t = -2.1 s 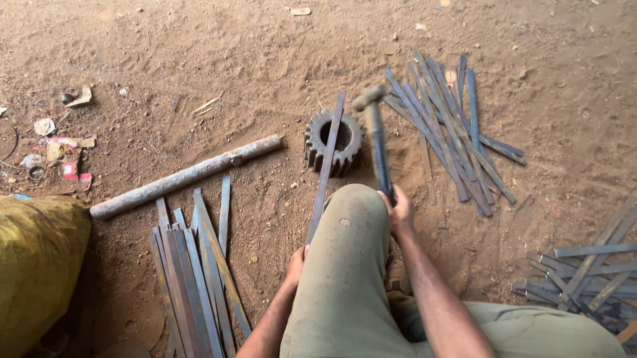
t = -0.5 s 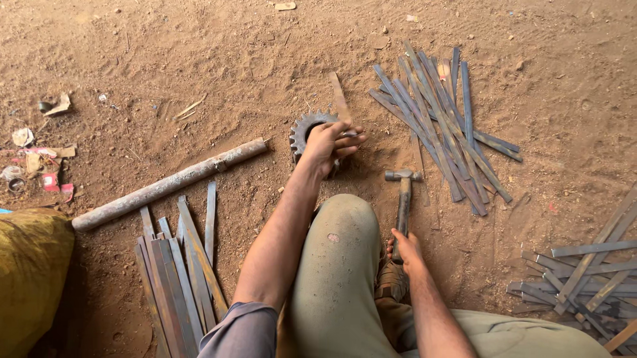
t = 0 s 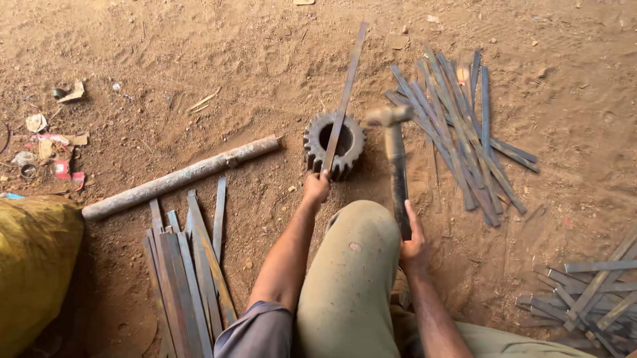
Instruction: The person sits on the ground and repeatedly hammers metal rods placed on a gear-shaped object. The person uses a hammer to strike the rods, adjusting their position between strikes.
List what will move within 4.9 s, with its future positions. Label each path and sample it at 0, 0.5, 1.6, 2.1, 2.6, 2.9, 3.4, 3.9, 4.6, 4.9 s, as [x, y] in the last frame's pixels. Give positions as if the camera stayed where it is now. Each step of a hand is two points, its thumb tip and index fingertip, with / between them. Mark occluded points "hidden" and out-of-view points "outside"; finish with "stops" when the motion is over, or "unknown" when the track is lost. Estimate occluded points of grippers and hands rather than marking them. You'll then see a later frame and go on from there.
ball-peen hammer: [397, 169] [371, 163] [426, 230] [426, 230] [439, 236] [441, 231] [439, 232] [417, 187] [388, 153] [383, 150]
flat dark steel strip: [344, 101] [341, 104] [114, 279] [242, 193] [291, 156] [334, 154] [362, 123] [342, 145] [337, 179] [330, 190]
left hand: [326, 168]/[327, 177] [323, 175]/[323, 187] outside/[3, 287] [270, 212]/[255, 210] [282, 228]/[281, 234] [325, 193]/[331, 197] [360, 130]/[371, 133] [323, 216]/[329, 228] [312, 255]/[317, 269] [305, 266]/[312, 279]
right hand: [393, 227]/[410, 202] [383, 218]/[395, 194] [377, 205]/[381, 200] [382, 238]/[385, 235] [406, 257]/[408, 251] [409, 257]/[417, 250] [418, 262]/[432, 262] [406, 237]/[410, 234] [399, 210]/[405, 197] [394, 199]/[398, 189]

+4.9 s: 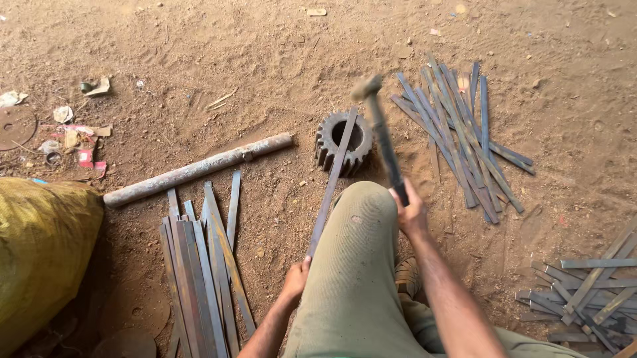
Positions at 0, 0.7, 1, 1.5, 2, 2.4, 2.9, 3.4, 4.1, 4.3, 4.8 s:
ball-peen hammer: [383, 139] [438, 212] [438, 208] [433, 217] [429, 214] [420, 186] [375, 160] [416, 219] [413, 218] [410, 212] [448, 155]
flat dark steel strip: [331, 186] [352, 137] [379, 108] [358, 126] [356, 119] [357, 122] [355, 126] [358, 125] [366, 116] [346, 132] [320, 178]
left hand: [306, 258]/[313, 271] [338, 177]/[347, 185] [369, 129]/[383, 129] [349, 145]/[354, 151] [341, 145]/[351, 147] [337, 169]/[341, 175] [332, 185]/[333, 195] [337, 177]/[329, 181] [363, 133]/[372, 140] [327, 183]/[329, 193] [294, 254]/[296, 267]
right hand: [392, 190]/[396, 182] [430, 243]/[436, 236] [430, 240]/[431, 241] [421, 234]/[420, 237] [414, 235]/[417, 238] [411, 228]/[420, 218] [387, 200]/[402, 179] [415, 252]/[430, 233] [408, 234]/[414, 239] [404, 236]/[413, 245] [412, 194]/[409, 188]

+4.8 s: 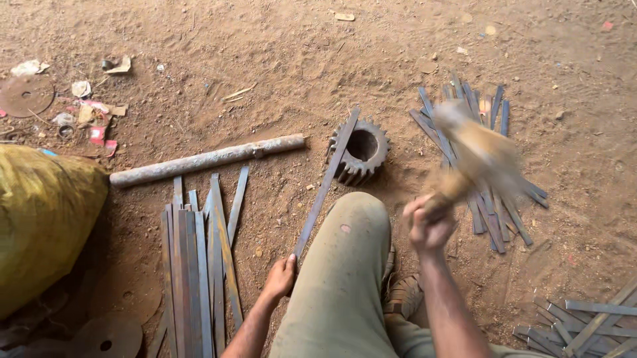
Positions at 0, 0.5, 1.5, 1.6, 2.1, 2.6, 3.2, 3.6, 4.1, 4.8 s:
ball-peen hammer: [460, 177] [376, 141] [379, 118] [360, 151] [421, 221] [417, 223] [419, 223] [416, 228] [416, 231] [421, 235]
flat dark steel strip: [326, 183] [320, 184] [310, 194] [307, 197] [345, 144] [368, 117] [375, 119] [356, 132] [367, 121] [350, 144]
left hand: [293, 256]/[293, 270] [285, 267]/[289, 276] [275, 276]/[280, 291] [276, 275]/[279, 290] [331, 194]/[335, 207] [361, 127]/[384, 133] [373, 128]/[379, 132] [334, 197]/[330, 195] [344, 169]/[328, 173] [334, 182]/[333, 184]
right hand: [418, 212]/[416, 205] [377, 195]/[385, 197] [375, 176]/[385, 168] [368, 194]/[376, 182] [413, 254]/[428, 247] [409, 260]/[424, 253] [407, 259]/[417, 261] [407, 263]/[421, 259] [409, 259]/[421, 254] [414, 267]/[428, 260]

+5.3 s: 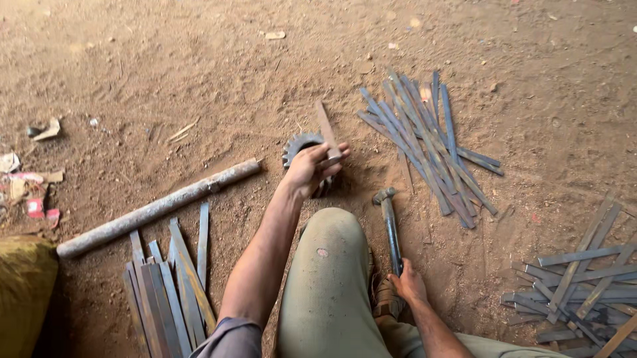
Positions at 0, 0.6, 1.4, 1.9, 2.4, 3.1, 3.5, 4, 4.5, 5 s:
ball-peen hammer: [391, 233] [389, 188] [351, 156] [371, 154] [355, 168] [407, 225] [405, 223] [404, 226] [369, 186] [374, 192]
flat dark steel strip: [328, 132] [318, 154] [312, 185] [308, 205] [301, 208] [342, 131] [347, 122] [335, 134] [330, 123] [326, 122]
left hand: [323, 145]/[338, 145] [302, 223]/[307, 235] [299, 262]/[306, 267] [294, 288]/[295, 287] [283, 308]/[287, 302] [337, 141]/[351, 153] [343, 134]/[361, 139] [333, 152]/[343, 160] [309, 184]/[309, 190] [308, 186]/[310, 201]
right hand: [388, 273]/[402, 256] [382, 241]/[388, 239] [362, 211]/[376, 189] [374, 209]/[386, 190] [367, 208]/[369, 203] [399, 257]/[403, 260] [396, 256]/[401, 264] [396, 255]/[396, 258] [377, 237]/[373, 229] [387, 238]/[401, 215]

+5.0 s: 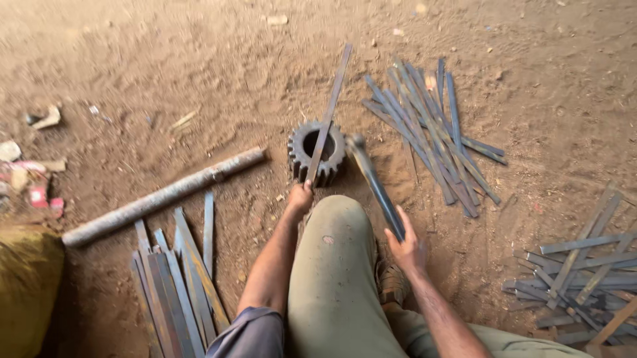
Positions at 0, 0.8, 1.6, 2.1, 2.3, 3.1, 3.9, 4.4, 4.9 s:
ball-peen hammer: [376, 187] [406, 219] [406, 219] [406, 223] [406, 225] [391, 152] [356, 159] [408, 208] [412, 217]
flat dark steel strip: [328, 116] [329, 140] [338, 137] [349, 121] [344, 126] [319, 159] [310, 190] [313, 149] [324, 64]
left hand: [310, 181]/[312, 196] [314, 160]/[332, 172] [327, 151]/[346, 162] [349, 126]/[365, 141] [343, 138]/[355, 145] [309, 229]/[297, 230] [280, 271]/[283, 287] [301, 210]/[298, 221] [308, 158]/[314, 170]
right hand: [390, 233]/[403, 210] [398, 251]/[418, 228] [397, 252]/[416, 232] [400, 261]/[419, 239] [400, 258]/[411, 251] [387, 209]/[397, 192] [373, 198]/[381, 175] [400, 238]/[412, 219] [405, 252]/[420, 232]

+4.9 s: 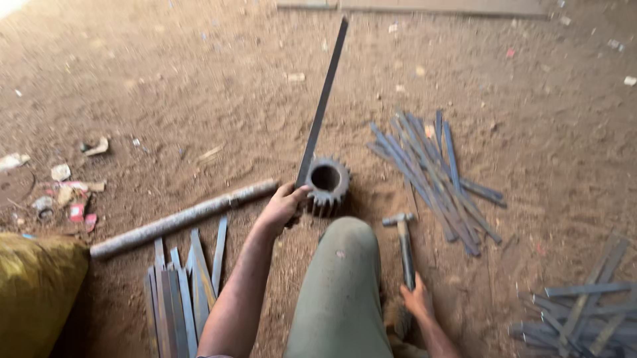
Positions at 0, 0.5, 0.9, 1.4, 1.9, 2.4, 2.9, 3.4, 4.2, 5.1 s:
ball-peen hammer: [406, 251] [406, 251] [400, 250] [404, 253] [410, 170] [363, 138] [342, 166] [409, 250] [401, 257] [392, 255]
flat dark steel strip: [321, 107] [335, 172] [339, 145] [323, 160] [311, 179] [305, 188] [297, 225] [328, 159] [369, 179] [369, 179]
flat rusty yellowish steel strip: [209, 288] [209, 288] [209, 288] [209, 288] [209, 288] [209, 288] [209, 288] [209, 288] [209, 288] [170, 326]
left hand: [304, 185]/[310, 197] [329, 191]/[343, 195] [338, 159]/[355, 164] [316, 181]/[322, 188] [299, 248]/[302, 257] [290, 262]/[294, 272] [278, 316]/[283, 321] [310, 213]/[304, 213] outside outside
right hand: [399, 285]/[415, 266] [402, 291]/[419, 268] [401, 295]/[417, 270] [396, 290]/[407, 286] [386, 230]/[395, 225] [367, 205]/[377, 198] [354, 211]/[361, 202] [405, 278]/[411, 271] [392, 292]/[406, 279] [384, 287]/[394, 281]

